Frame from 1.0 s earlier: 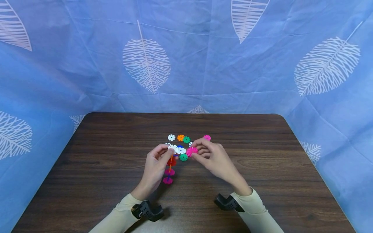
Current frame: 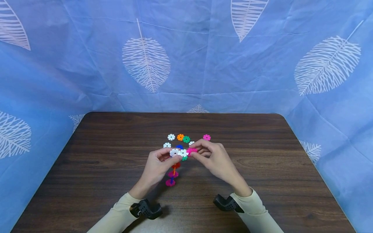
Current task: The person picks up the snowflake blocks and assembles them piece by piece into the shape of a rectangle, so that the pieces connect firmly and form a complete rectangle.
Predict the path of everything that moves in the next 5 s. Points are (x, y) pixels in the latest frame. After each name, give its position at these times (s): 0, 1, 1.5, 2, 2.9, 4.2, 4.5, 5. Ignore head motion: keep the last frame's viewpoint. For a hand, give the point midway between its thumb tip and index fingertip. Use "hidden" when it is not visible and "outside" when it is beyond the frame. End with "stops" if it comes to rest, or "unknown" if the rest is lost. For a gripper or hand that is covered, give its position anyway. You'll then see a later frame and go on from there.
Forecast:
multicolored snowflake block chain: (176, 166) (177, 163) (180, 159) (181, 156) (177, 149) (173, 149) stops
pink snowflake block: (191, 151) (186, 144) (184, 138) (181, 135) (173, 127) (186, 131) stops
left hand: (187, 155) (183, 150) (182, 147) (183, 148) (177, 143) (178, 148) stops
right hand: (197, 152) (193, 152) (189, 161) (189, 157) (193, 157) (199, 150) (211, 140) (212, 137)

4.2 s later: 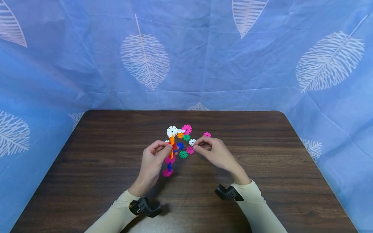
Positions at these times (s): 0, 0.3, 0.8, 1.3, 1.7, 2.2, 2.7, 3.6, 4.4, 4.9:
multicolored snowflake block chain: (173, 148) (173, 148) (172, 148) (172, 150) (170, 155) (166, 162) (168, 168) (168, 173) stops
pink snowflake block: (186, 129) (188, 133) (185, 131) (186, 134) (185, 139) (178, 145) (179, 149) (182, 154) (181, 155) (179, 151)
pink snowflake block: (207, 135) (207, 135) (207, 135) (207, 138) (206, 142) (200, 148) (195, 151) (191, 153) (191, 153) (187, 150)
left hand: (178, 146) (176, 146) (175, 145) (175, 144) (176, 142) (180, 145) (184, 151) (187, 155) (187, 156) (184, 153)
right hand: (200, 148) (211, 138) (212, 135) (211, 138) (210, 142) (204, 148) (200, 152) (196, 155) (194, 156) (201, 146)

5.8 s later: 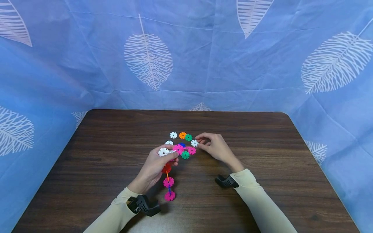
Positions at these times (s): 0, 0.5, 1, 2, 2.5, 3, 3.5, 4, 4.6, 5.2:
white snowflake block: (194, 143) (194, 143) (195, 143) (196, 143) (199, 144) (200, 146) (196, 149) (195, 150) (195, 151) (192, 152)
left hand: (183, 151) (183, 150) (183, 150) (182, 150) (183, 150) (184, 151) (186, 152) (188, 153) (190, 155) (191, 156)
right hand: (202, 142) (201, 142) (200, 143) (201, 143) (204, 143) (205, 146) (201, 149) (201, 149) (201, 149) (198, 152)

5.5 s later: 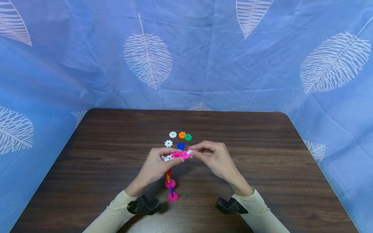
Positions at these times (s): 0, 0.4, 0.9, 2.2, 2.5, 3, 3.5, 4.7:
pink snowflake block: (177, 155) (177, 155) (177, 155) (176, 154) (175, 154) (174, 154) (174, 154) (168, 150)
pink snowflake block: (185, 155) (185, 155) (186, 155) (184, 153) (184, 154) (183, 154) (183, 153) (175, 147)
white snowflake block: (191, 151) (191, 152) (193, 153) (193, 148) (192, 150) (191, 150) (190, 149) (182, 141)
left hand: (190, 156) (190, 157) (190, 157) (190, 155) (189, 155) (188, 156) (188, 155) (183, 147)
right hand: (197, 152) (197, 152) (198, 152) (200, 146) (200, 148) (199, 150) (198, 149) (204, 142)

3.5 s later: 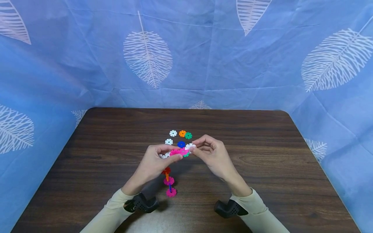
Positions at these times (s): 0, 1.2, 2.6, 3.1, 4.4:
pink snowflake block: (174, 153) (168, 149) (166, 148) (168, 147) (172, 153)
pink snowflake block: (183, 151) (175, 146) (173, 144) (174, 143) (176, 146)
white snowflake block: (190, 148) (182, 140) stops
left hand: (188, 154) (183, 145) (181, 144) (182, 144) (183, 142)
right hand: (198, 148) (204, 140) (198, 148) (200, 152) (203, 147)

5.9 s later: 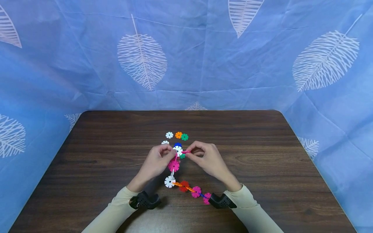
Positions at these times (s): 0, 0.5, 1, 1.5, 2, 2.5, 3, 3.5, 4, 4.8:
multicolored snowflake block chain: (184, 186) (186, 189) (186, 189) (185, 190) (189, 186) (183, 190) (183, 188) (182, 185) (176, 179) (174, 180)
pink snowflake block: (174, 166) (175, 169) (175, 170) (174, 170) (175, 167) (172, 168) (172, 166) (171, 165) (164, 159) (163, 161)
pink snowflake block: (176, 159) (177, 162) (177, 162) (176, 162) (176, 159) (175, 161) (174, 158) (172, 157) (165, 151) (165, 153)
white snowflake block: (178, 151) (178, 154) (178, 155) (178, 155) (176, 152) (176, 154) (175, 151) (173, 150) (166, 144) (166, 146)
pink snowflake block: (186, 153) (187, 156) (187, 156) (186, 157) (185, 152) (185, 155) (183, 152) (182, 151) (174, 145) (173, 149)
left hand: (183, 153) (184, 157) (185, 158) (185, 157) (183, 154) (184, 154) (183, 151) (181, 150) (173, 145) (173, 148)

